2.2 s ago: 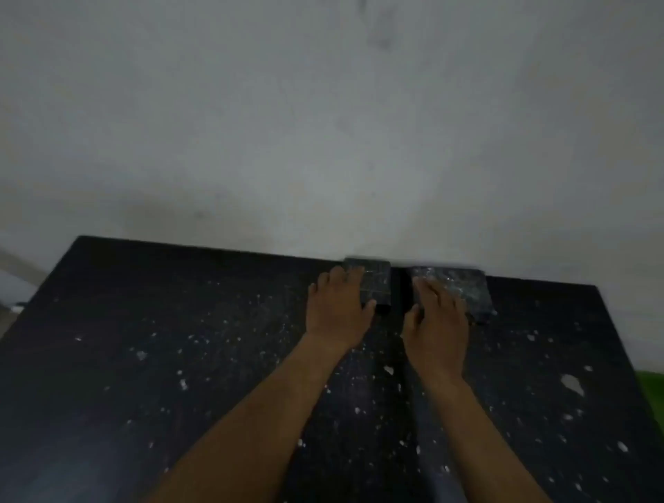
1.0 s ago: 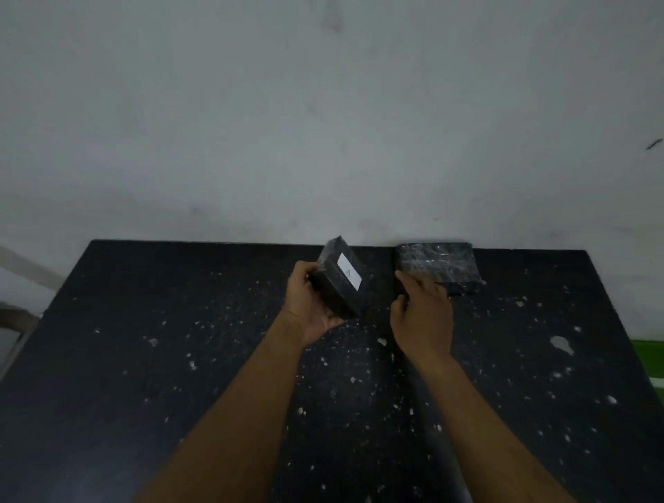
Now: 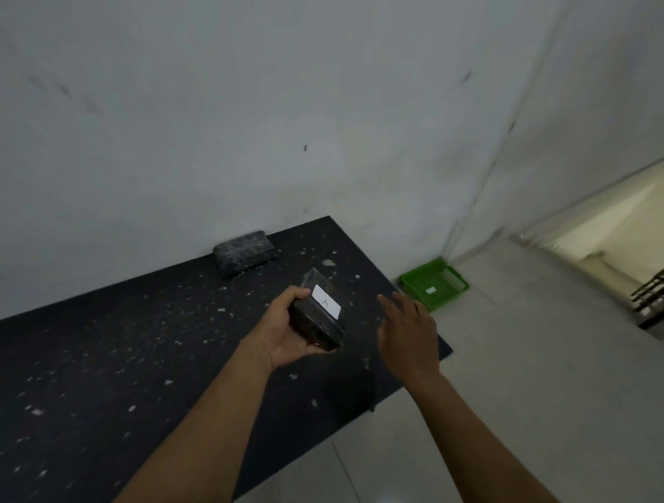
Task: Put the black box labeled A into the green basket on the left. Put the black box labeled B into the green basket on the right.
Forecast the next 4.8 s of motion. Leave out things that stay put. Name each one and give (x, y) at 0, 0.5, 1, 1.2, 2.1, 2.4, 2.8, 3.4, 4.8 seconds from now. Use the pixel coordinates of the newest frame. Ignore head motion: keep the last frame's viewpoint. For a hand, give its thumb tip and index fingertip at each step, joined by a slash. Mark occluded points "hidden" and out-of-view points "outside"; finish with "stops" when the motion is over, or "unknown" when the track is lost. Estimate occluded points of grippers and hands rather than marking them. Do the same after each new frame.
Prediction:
small black box labeled A: (319, 309) (456, 292) (459, 272) (448, 265) (398, 279) (378, 306) (357, 334) (353, 338) (468, 255)
left hand: (314, 295)/(332, 302) (445, 293)/(447, 295) (451, 276)/(445, 272) (442, 269)/(434, 267) (396, 277)/(387, 279) (375, 305)/(372, 309) (385, 374)/(390, 376) (385, 381)/(386, 381) (428, 212)/(409, 205)
right hand: (385, 323)/(382, 297) (516, 304)/(511, 284) (513, 270)/(506, 257) (500, 254)/(493, 243) (424, 255)/(414, 249) (406, 288)/(398, 282) (388, 316)/(384, 304) (386, 324)/(385, 307) (440, 211)/(428, 193)

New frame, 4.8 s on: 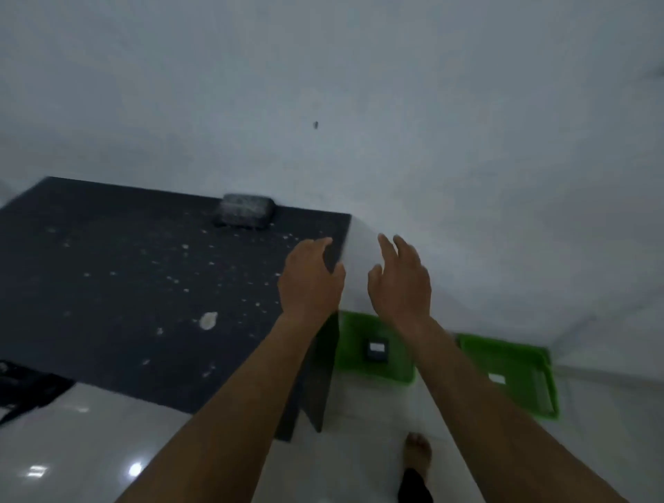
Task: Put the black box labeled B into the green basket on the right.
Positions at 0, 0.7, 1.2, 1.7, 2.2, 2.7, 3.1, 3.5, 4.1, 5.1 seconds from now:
plastic-wrapped black box labeled B: (246, 211) (246, 211) (246, 211) (246, 211) (246, 211) (239, 216) (239, 220) (209, 196) (236, 220) (238, 220)
left hand: (340, 259)/(327, 237) (183, 218)/(171, 197) (177, 219)/(176, 206) (189, 224)/(195, 211) (190, 234)/(194, 218) (191, 223)/(204, 217) (190, 226)/(205, 222) (196, 199)/(205, 202) (188, 236)/(195, 221) (178, 215)/(184, 196)
right hand: (378, 268)/(385, 237) (237, 222)/(246, 194) (215, 220)/(234, 201) (202, 215)/(235, 201) (209, 219)/(239, 198) (212, 222)/(219, 218) (199, 233)/(240, 204) (188, 192)/(205, 193) (231, 212)/(246, 203) (234, 217)/(254, 207)

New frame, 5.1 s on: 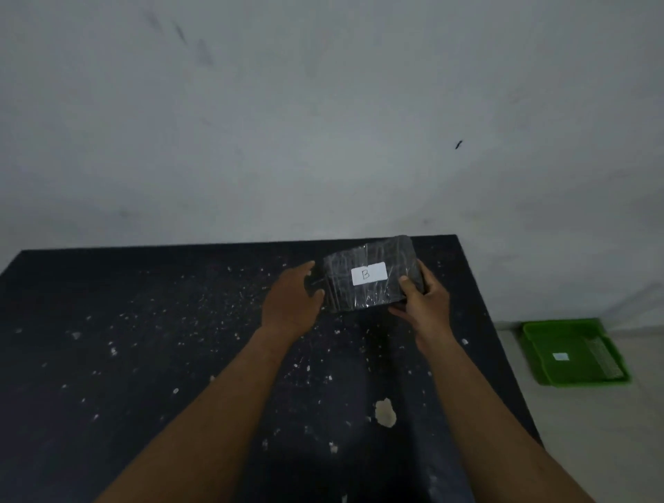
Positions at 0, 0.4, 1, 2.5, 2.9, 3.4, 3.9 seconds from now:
plastic-wrapped black box labeled B: (371, 274) (469, 331) outside outside outside (580, 350) (567, 355)
left hand: (321, 289)/(311, 260) (406, 350)/(399, 306) outside outside (659, 317)/(627, 298) (573, 360)/(556, 343) (559, 366)/(545, 352)
right hand: (402, 279)/(415, 260) (524, 365)/(541, 335) outside outside outside (606, 354)/(605, 354) (587, 355)/(591, 350)

